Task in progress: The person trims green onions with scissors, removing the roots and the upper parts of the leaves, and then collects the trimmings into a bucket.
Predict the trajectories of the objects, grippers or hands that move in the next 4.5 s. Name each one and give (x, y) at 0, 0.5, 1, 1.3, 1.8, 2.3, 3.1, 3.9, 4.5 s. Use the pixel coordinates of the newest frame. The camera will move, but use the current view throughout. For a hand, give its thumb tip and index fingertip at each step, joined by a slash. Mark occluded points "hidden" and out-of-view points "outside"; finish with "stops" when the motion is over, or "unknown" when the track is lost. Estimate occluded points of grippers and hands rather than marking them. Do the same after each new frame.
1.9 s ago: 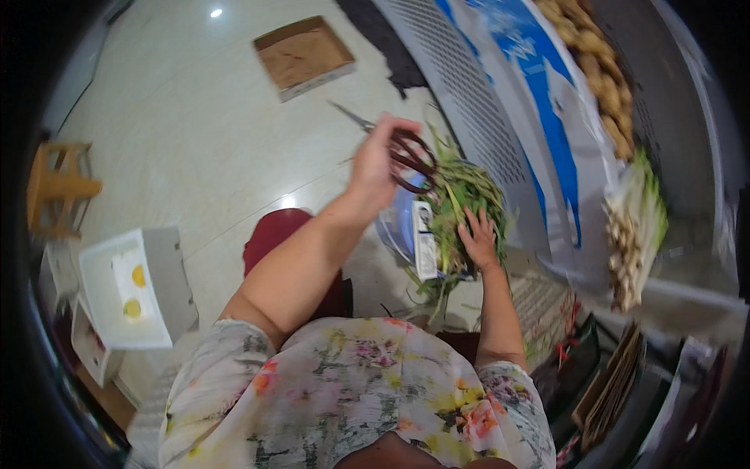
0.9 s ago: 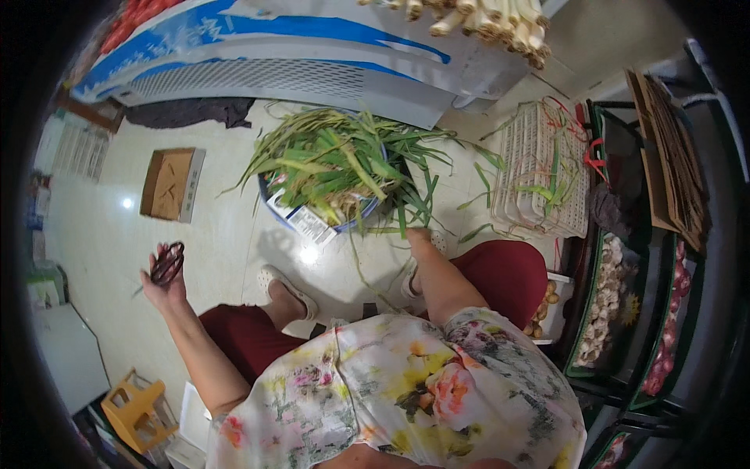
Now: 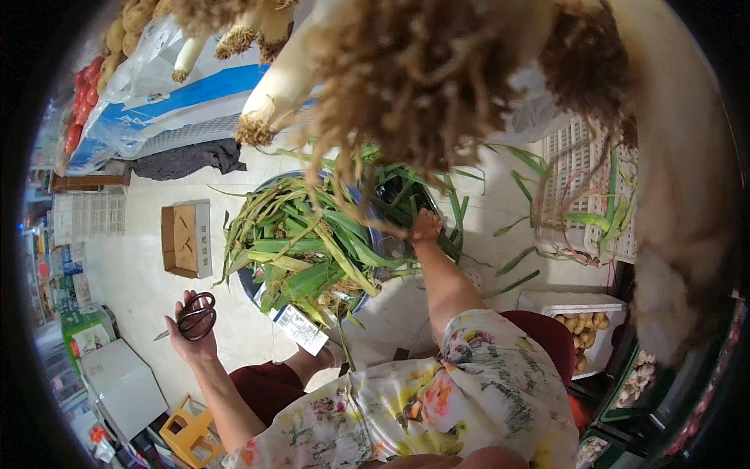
scissors with dark red handles: (187, 321) (189, 328) (189, 330) (182, 337) (181, 343) (183, 350) (211, 332) (200, 338) (184, 344)
bunch of cut green onion leaves: (429, 213) (433, 202) (507, 215) (69, 297) (301, 182) (338, 235) (331, 231) stops
left hand: (163, 313)/(177, 299) (167, 319)/(177, 301) (171, 332)/(175, 316) (167, 339)/(167, 324) (165, 346)/(165, 333) (166, 347)/(167, 335) (185, 320)/(200, 315) (181, 339)/(187, 325) (166, 342)/(168, 332)
right hand: (404, 229)/(422, 212) (442, 231)/(450, 230) (513, 252)/(494, 207) (97, 388)/(76, 240) (330, 224)/(307, 178) (323, 249)/(308, 222) (400, 303)/(405, 291) (329, 332)/(327, 319) (295, 307)/(279, 293)

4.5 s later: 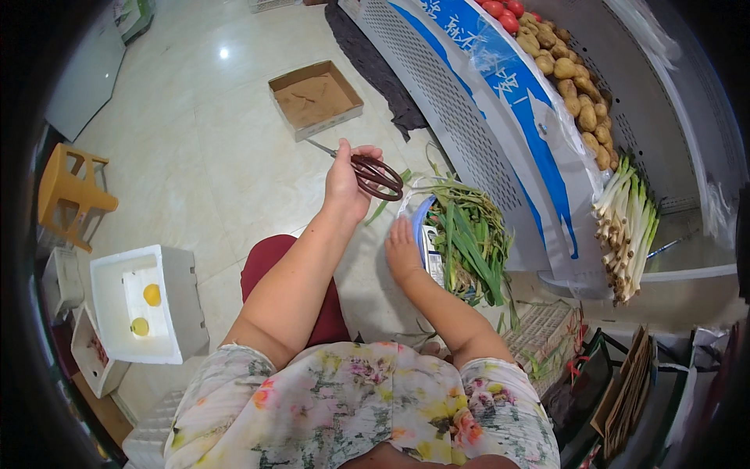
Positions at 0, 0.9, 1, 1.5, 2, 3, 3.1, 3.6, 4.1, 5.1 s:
scissors with dark red handles: (361, 169) (449, 260) (452, 259) (451, 259) (462, 275) (459, 270) (460, 270) (457, 261) (453, 256) (450, 256)
bunch of cut green onion leaves: (469, 246) (469, 246) (469, 246) (469, 246) (469, 246) (469, 246) (469, 246) (469, 246) (469, 246) (485, 260)
left hand: (340, 141)/(370, 147) (463, 228)/(476, 255) (464, 228)/(477, 255) (462, 232)/(476, 261) (479, 256)/(481, 286) (477, 250)/(481, 278) (476, 252)/(481, 278) (470, 235)/(477, 264) (466, 226)/(474, 254) (464, 227)/(472, 256)
right hand: (395, 251)/(392, 231) (471, 265)/(482, 241) (487, 265)/(497, 248) (480, 205)/(487, 199) (462, 216)/(463, 205) (443, 206)/(454, 198) (441, 209)/(447, 201) (468, 225)/(476, 207) (442, 311)/(421, 305) (501, 279)/(503, 279)

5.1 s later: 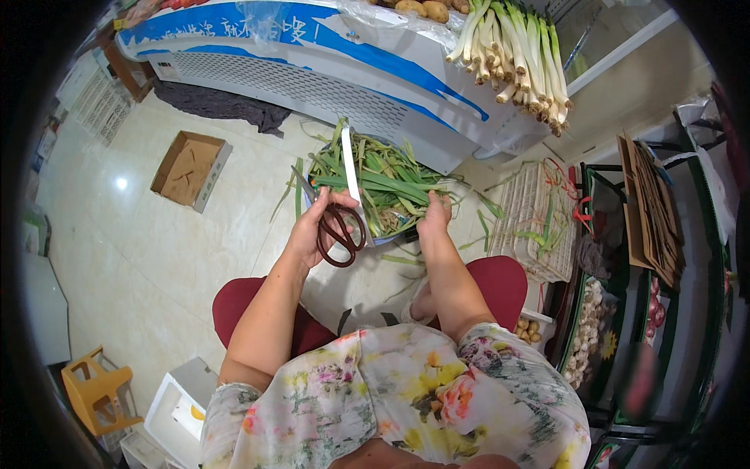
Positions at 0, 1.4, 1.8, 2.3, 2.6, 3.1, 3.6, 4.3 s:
scissors with dark red handles: (332, 220) (330, 221) (339, 223) (337, 224) (343, 225) (334, 226) (328, 213) (351, 243)
blue bucket with white handle: (368, 190) (353, 183) (354, 178) (349, 178) (344, 182) (347, 170) (347, 157) (342, 166)
bunch of cut green onion leaves: (396, 188) (373, 183) hidden hidden hidden hidden hidden hidden
left hand: (323, 187)/(352, 204) (331, 191)/(360, 207) (329, 190)/(361, 207) (330, 193)/(360, 208) (339, 192)/(367, 208) (334, 203)/(361, 227) (327, 195)/(360, 225) (357, 212)/(382, 234)
right hand: (433, 191)/(438, 188) (442, 166)/(425, 173) (386, 162)/(395, 148) (388, 174)/(392, 170) (393, 163)/(398, 162) (423, 166)/(420, 169) (401, 159)/(399, 153) (395, 167)/(398, 165)

